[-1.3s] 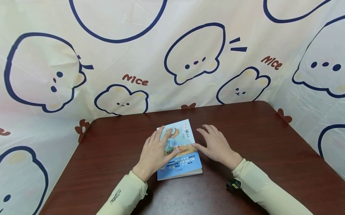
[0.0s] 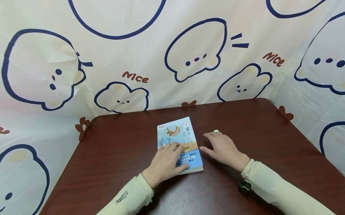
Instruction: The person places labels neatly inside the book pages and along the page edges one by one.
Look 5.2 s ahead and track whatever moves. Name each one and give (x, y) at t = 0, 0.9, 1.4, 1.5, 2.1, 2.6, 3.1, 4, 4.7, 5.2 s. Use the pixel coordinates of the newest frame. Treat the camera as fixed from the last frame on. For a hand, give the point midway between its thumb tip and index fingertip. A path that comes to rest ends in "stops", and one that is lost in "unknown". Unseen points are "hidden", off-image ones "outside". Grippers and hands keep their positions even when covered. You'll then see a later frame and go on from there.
left hand: (184, 158) (185, 166) (184, 166) (183, 166) (180, 165) (179, 162) (178, 154) (176, 149) (182, 154) (183, 158)
right hand: (199, 142) (200, 149) (201, 152) (201, 152) (199, 155) (198, 158) stops

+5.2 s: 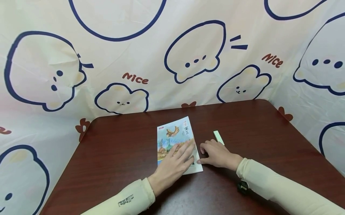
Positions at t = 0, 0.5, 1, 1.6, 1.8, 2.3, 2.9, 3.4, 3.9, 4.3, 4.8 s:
paperback book with blue illustrated cover: (178, 147) (178, 148) (172, 148) (160, 150) stops
left hand: (183, 159) (175, 151) (156, 147) (152, 154) (154, 155) (152, 154) (156, 148) (157, 145) (158, 146) (164, 147) (164, 146)
right hand: (197, 159) (198, 159) (198, 159) (197, 159) (194, 156) (191, 153) stops

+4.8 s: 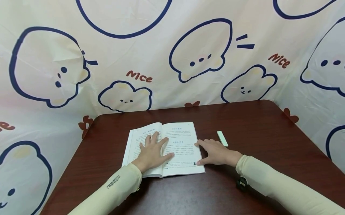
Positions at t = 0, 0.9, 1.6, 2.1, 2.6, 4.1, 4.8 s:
right hand: (192, 155) (193, 154) (192, 155) (194, 148) (202, 142) (216, 136) (217, 140)

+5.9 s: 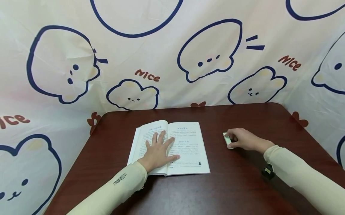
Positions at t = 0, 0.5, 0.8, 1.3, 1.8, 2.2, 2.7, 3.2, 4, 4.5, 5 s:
right hand: (223, 143) (223, 142) (223, 142) (223, 141) (223, 140) (222, 136) (219, 140) (218, 135) (220, 135) (220, 135) (220, 138)

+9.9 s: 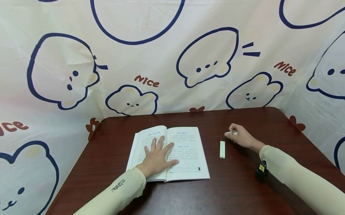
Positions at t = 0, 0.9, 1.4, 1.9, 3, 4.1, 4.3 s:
single pale green sticky label: (231, 134) (223, 136) (221, 138) (219, 136) (214, 133) (205, 136) (204, 136)
right hand: (225, 134) (221, 131) (216, 135) (214, 135) (210, 135) (202, 138) (201, 138)

